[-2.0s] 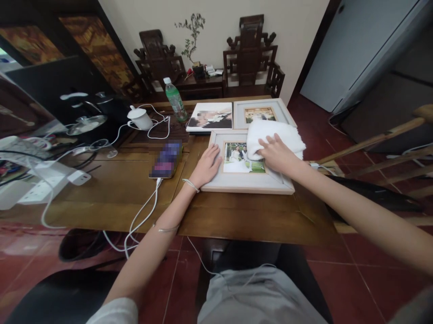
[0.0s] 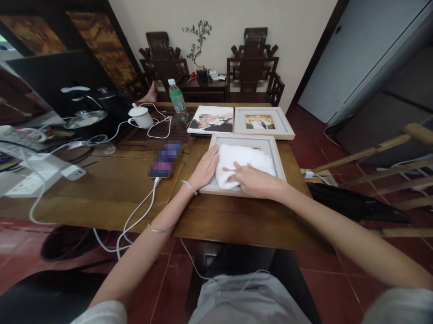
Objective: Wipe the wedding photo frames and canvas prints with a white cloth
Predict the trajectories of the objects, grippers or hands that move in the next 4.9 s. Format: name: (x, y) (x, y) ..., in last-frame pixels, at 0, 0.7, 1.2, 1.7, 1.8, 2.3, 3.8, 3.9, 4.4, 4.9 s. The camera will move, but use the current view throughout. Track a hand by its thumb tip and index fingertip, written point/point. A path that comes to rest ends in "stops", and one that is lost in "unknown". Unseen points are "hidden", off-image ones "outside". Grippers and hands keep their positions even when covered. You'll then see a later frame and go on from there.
white cloth: (245, 166) (278, 156) (264, 172) (237, 136) (240, 134) (285, 145) (261, 175) (261, 161) (269, 163) (239, 172)
left hand: (219, 156)/(220, 148) (220, 162)/(224, 154) (221, 163)/(223, 155) (221, 162)/(224, 155) (220, 162)/(224, 155) (212, 163)/(222, 154) (212, 164)/(223, 154) (212, 164)/(223, 154) (213, 164)/(223, 154) (216, 155)/(220, 151)
right hand: (247, 181)/(227, 184) (274, 172)/(258, 170) (270, 189)/(244, 189) (234, 149)/(220, 145) (235, 147)/(224, 145) (280, 158)/(268, 158) (266, 188)/(242, 190) (264, 176)/(240, 174) (269, 181)/(247, 178) (230, 189)/(218, 189)

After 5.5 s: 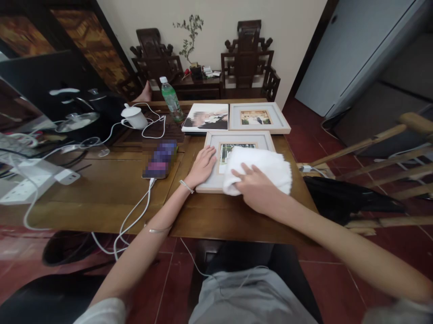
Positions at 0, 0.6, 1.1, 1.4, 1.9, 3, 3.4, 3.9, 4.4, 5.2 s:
white cloth: (258, 171) (298, 174) (281, 136) (298, 171) (278, 142) (258, 131) (260, 161) (238, 157) (249, 132) (255, 176)
left hand: (215, 157)/(218, 151) (213, 160)/(220, 151) (209, 160)/(219, 152) (208, 161)/(219, 152) (207, 163)/(219, 152) (212, 160)/(220, 153) (213, 160)/(220, 152) (214, 153)/(218, 143) (208, 164)/(219, 151) (214, 153)/(218, 148)
right hand: (244, 187)/(237, 191) (286, 191)/(271, 189) (275, 151)/(263, 150) (287, 189)/(272, 187) (269, 154)/(258, 151) (256, 149)/(239, 142) (258, 175)/(241, 178) (226, 172)/(217, 172) (239, 141)/(233, 142) (254, 194)/(236, 195)

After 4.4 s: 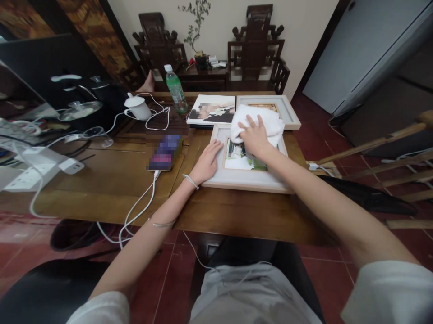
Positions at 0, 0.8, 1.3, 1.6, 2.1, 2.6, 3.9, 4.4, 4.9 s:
white cloth: (257, 126) (263, 172) (244, 136) (243, 165) (247, 139) (249, 125) (298, 162) (305, 169) (304, 179)
wooden frame with green garden wedding photo: (246, 157) (246, 157) (246, 157) (246, 157) (246, 157) (246, 157) (249, 155) (238, 151) (269, 86)
left hand: (213, 159)/(225, 145) (220, 147)/(224, 142) (222, 145)/(220, 132) (217, 142)/(223, 135) (225, 149)/(224, 140) (217, 157)/(227, 149) (217, 153)/(212, 140) (199, 150)/(205, 151) (219, 96)/(228, 96)
right hand: (246, 135)/(240, 137) (261, 191)/(242, 191) (229, 150)/(223, 149) (232, 182)/(221, 184) (233, 149)/(225, 148) (242, 137)/(232, 136) (305, 184)/(282, 182) (322, 196)/(304, 200) (377, 104)/(333, 114)

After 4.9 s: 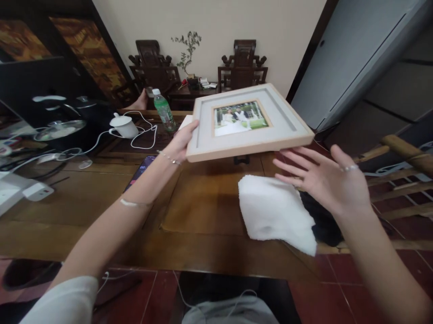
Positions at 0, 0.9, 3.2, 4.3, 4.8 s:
white cloth: (276, 211) (276, 211) (276, 211) (285, 205) (294, 212)
wooden frame with green garden wedding photo: (242, 119) (293, 134) (248, 132) stops
wooden frame with golden-toned wedding photo: (245, 133) (240, 133) (212, 190) (213, 191) (216, 190)
left hand: (199, 123)/(209, 122) (236, 137)/(237, 142) (179, 223)/(173, 221) (172, 218)/(173, 213) unknown
right hand: (332, 142)/(299, 146) (335, 165)/(339, 155) (272, 143)/(273, 139) (268, 234)/(267, 237) (298, 241)/(298, 253)

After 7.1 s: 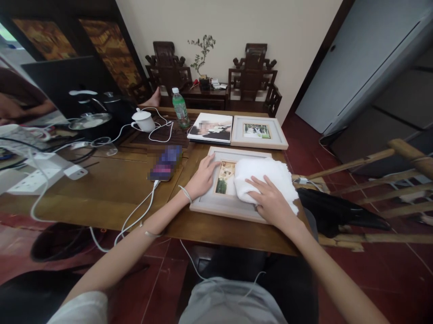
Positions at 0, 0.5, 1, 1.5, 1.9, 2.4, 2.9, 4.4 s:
white cloth: (265, 182) (264, 164) (264, 164) (265, 159) (261, 152) (250, 127) (265, 146) (263, 164)
wooden frame with golden-toned wedding photo: (237, 181) (235, 177) (236, 175) (236, 176) (232, 170) stops
left hand: (208, 176)/(221, 164) (208, 170)/(217, 160) (208, 170)/(216, 160) (206, 170)/(216, 160) (203, 167)/(214, 158) (206, 167)/(215, 158) (204, 167)/(214, 158) (213, 167)/(216, 159)
right hand: (262, 202)/(244, 196) (267, 179)/(248, 174) (266, 180)/(248, 176) (268, 174)/(251, 169) (264, 162)/(257, 162) (239, 141)/(235, 144) (257, 153)/(251, 157) (262, 178)/(250, 174)

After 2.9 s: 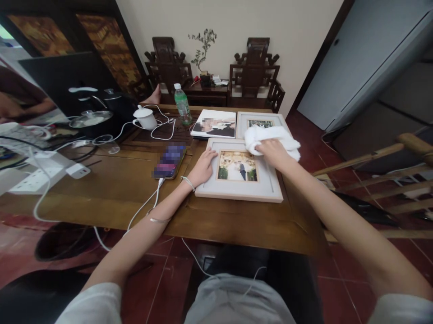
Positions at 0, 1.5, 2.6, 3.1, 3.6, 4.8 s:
white cloth: (271, 142) (270, 161) (268, 150) (265, 180) (265, 156) (261, 183)
left hand: (209, 164)/(219, 155) (218, 164)/(220, 156) (213, 162)/(220, 156) stops
right hand: (264, 149)/(256, 153) (269, 175)/(256, 171) (262, 163)/(252, 160) (262, 196)/(244, 191) (259, 169)/(247, 164) (259, 198)/(240, 197)

